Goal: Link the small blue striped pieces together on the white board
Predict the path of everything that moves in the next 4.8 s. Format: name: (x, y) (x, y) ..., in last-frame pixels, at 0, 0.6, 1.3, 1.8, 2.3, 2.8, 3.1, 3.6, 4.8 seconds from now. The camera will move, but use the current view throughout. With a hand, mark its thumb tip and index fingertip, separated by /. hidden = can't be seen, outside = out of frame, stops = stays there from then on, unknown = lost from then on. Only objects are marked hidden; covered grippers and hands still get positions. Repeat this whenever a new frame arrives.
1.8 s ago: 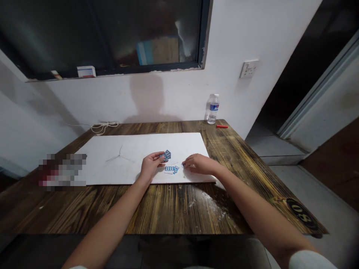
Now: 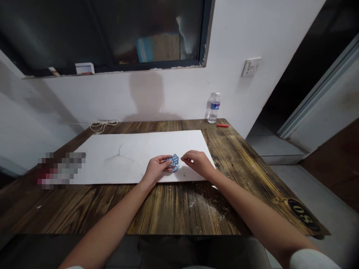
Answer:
bunch of blue striped pieces: (174, 160) (175, 162) (168, 156) (167, 155) (166, 155) (170, 157) (175, 162) (178, 166) (162, 152)
small blue striped piece: hidden hidden (176, 169) (176, 169) (175, 169) (182, 157) (180, 158) hidden hidden
left hand: (174, 160)/(172, 157) (175, 164)/(176, 159) (168, 156)/(166, 152) (166, 155)/(164, 151) (166, 155)/(164, 151) (169, 157)/(168, 154) (174, 161)/(173, 158) (178, 166)/(178, 162) (161, 153)/(160, 149)
right hand: (184, 160)/(181, 160) (179, 165)/(176, 166) (181, 160)/(177, 154) (177, 166)/(173, 162) (178, 168)/(177, 168) (182, 159)/(179, 154) (181, 160)/(182, 158) (177, 164)/(182, 162) (171, 170)/(173, 171)

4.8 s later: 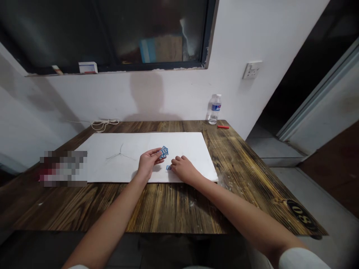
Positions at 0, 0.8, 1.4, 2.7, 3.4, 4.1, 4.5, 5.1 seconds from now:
bunch of blue striped pieces: (164, 152) (173, 159) (173, 160) (162, 151) (166, 153) (175, 165) (176, 166) (168, 155)
small blue striped piece: (169, 167) (179, 154) (177, 156) hidden hidden hidden hidden hidden
left hand: (163, 152)/(161, 149) (173, 158)/(171, 155) (172, 157)/(174, 156) (161, 152)/(160, 148) (166, 154)/(164, 149) (175, 162)/(175, 158) (176, 164)/(177, 160) (167, 155)/(166, 151)
right hand: (172, 169)/(174, 170) (180, 157)/(178, 156) (176, 165)/(176, 164) (172, 175)/(172, 174) (176, 168)/(171, 167) (178, 161)/(177, 161) (177, 162)/(178, 162) (177, 173)/(176, 169)

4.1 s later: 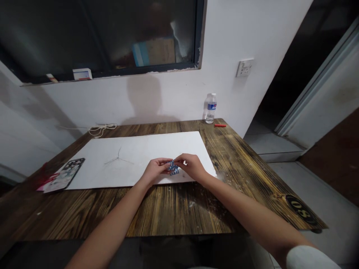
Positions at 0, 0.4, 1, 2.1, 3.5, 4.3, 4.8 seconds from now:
bunch of blue striped pieces: (173, 167) (174, 168) (165, 158) (165, 158) (166, 159) (168, 160) (172, 166)
small blue striped piece: hidden hidden (172, 173) (172, 173) (172, 173) (178, 167) (176, 162)
left hand: (173, 164)/(173, 160) (173, 166)/(175, 161) (164, 158)/(163, 154) (164, 158)/(163, 154) (165, 158)/(164, 155) (167, 159)/(166, 156) (172, 164)/(172, 161)
right hand: (175, 163)/(174, 163) (175, 164)/(175, 164) (175, 175)/(174, 171) (177, 167)/(174, 167) (175, 166)/(172, 162) (182, 168)/(179, 169) (180, 166)/(175, 164)

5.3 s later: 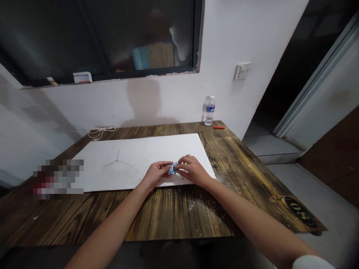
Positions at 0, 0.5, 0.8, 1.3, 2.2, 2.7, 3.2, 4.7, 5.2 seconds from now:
left hand: (172, 166)/(173, 163) (174, 171)/(174, 164) (175, 171)/(175, 165) (172, 166)/(171, 164) (172, 168)/(170, 165) (173, 169)/(174, 166) (175, 171)/(174, 167) (174, 174)/(173, 163) (176, 180)/(180, 176)
right hand: (178, 171)/(173, 168) (177, 170)/(175, 164) (176, 170)/(178, 168) (181, 163)/(184, 161) (179, 170)/(179, 173) (178, 170)/(179, 170) (177, 169)/(175, 162) (185, 169)/(186, 169) (186, 168)/(182, 162)

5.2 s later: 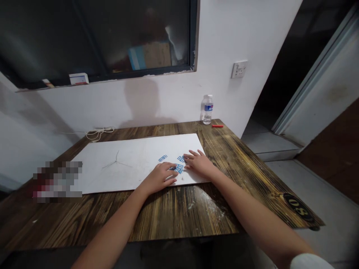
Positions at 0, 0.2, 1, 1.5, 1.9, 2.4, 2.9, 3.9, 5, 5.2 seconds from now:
left hand: (176, 180)/(179, 176) (176, 180)/(180, 176) (172, 177)/(174, 164) (177, 182)/(184, 179) (166, 170)/(169, 170) (170, 171)/(172, 162) (177, 185)/(181, 175) (165, 166)/(169, 165) (174, 169)/(172, 172) (174, 170)/(172, 173)
right hand: (185, 168)/(182, 162) (183, 174)/(176, 168) (182, 186)/(174, 177) (185, 169)/(181, 162) (180, 183)/(175, 177) (181, 171)/(182, 171) (185, 165)/(179, 160) (183, 166)/(183, 166) (175, 171)/(175, 167) (179, 164)/(179, 164)

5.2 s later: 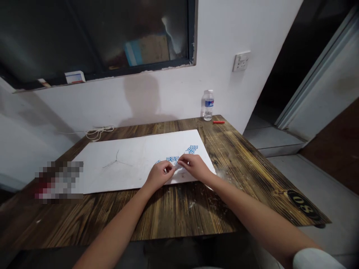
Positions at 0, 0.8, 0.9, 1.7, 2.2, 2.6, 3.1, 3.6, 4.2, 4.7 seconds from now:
bunch of blue striped pieces: (174, 162) (177, 163) (177, 163) (184, 156) (180, 158) (183, 159) (182, 169) (182, 171) (186, 174) (183, 174)
left hand: (174, 168)/(172, 172) (163, 167)/(162, 168) (162, 168)/(162, 166) (187, 175)/(190, 161) (169, 178)/(171, 163) (186, 173)/(188, 160) (173, 166)/(178, 168) (175, 167)/(175, 160) (183, 193)/(186, 173) (176, 184)/(183, 180)
right hand: (179, 162)/(179, 163) (192, 153)/(190, 151) (189, 161)/(186, 158) (190, 153)/(187, 153) (190, 168)/(183, 164) (189, 162)/(187, 157) (193, 164)/(190, 161) (189, 174)/(182, 164) (189, 180)/(183, 170) (190, 182)/(187, 178)

